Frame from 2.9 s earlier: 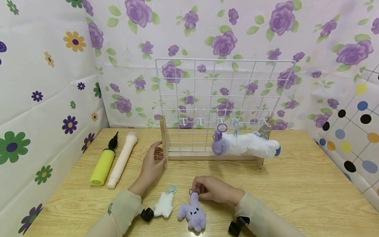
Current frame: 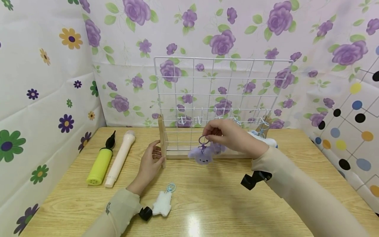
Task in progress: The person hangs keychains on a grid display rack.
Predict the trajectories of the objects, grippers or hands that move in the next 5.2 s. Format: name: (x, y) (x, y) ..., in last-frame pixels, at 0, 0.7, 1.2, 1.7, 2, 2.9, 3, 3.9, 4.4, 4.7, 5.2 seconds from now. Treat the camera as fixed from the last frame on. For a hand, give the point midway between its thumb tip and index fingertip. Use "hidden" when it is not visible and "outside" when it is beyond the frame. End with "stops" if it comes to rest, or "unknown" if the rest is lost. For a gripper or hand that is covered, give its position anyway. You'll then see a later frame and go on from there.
purple plush bunny keychain: (203, 155) (199, 145) (198, 144) stops
right hand: (202, 138) (200, 124) (198, 124) (197, 125) (198, 123) (196, 135) (195, 138) (184, 165) (178, 179) (176, 183) (172, 184)

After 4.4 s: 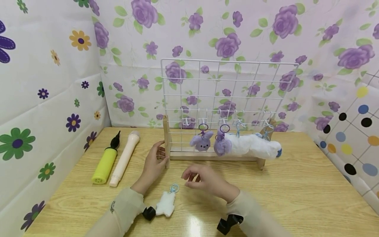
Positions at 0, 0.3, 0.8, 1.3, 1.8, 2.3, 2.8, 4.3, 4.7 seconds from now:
white plush keychain with blue ring: (166, 203) (166, 203) (167, 203) (166, 203) (166, 203) (166, 204) (166, 204) (187, 197) (187, 185)
right hand: (182, 179) (180, 183) (176, 185) (173, 186) (173, 187) (174, 187) (176, 185) (185, 178) (189, 166)

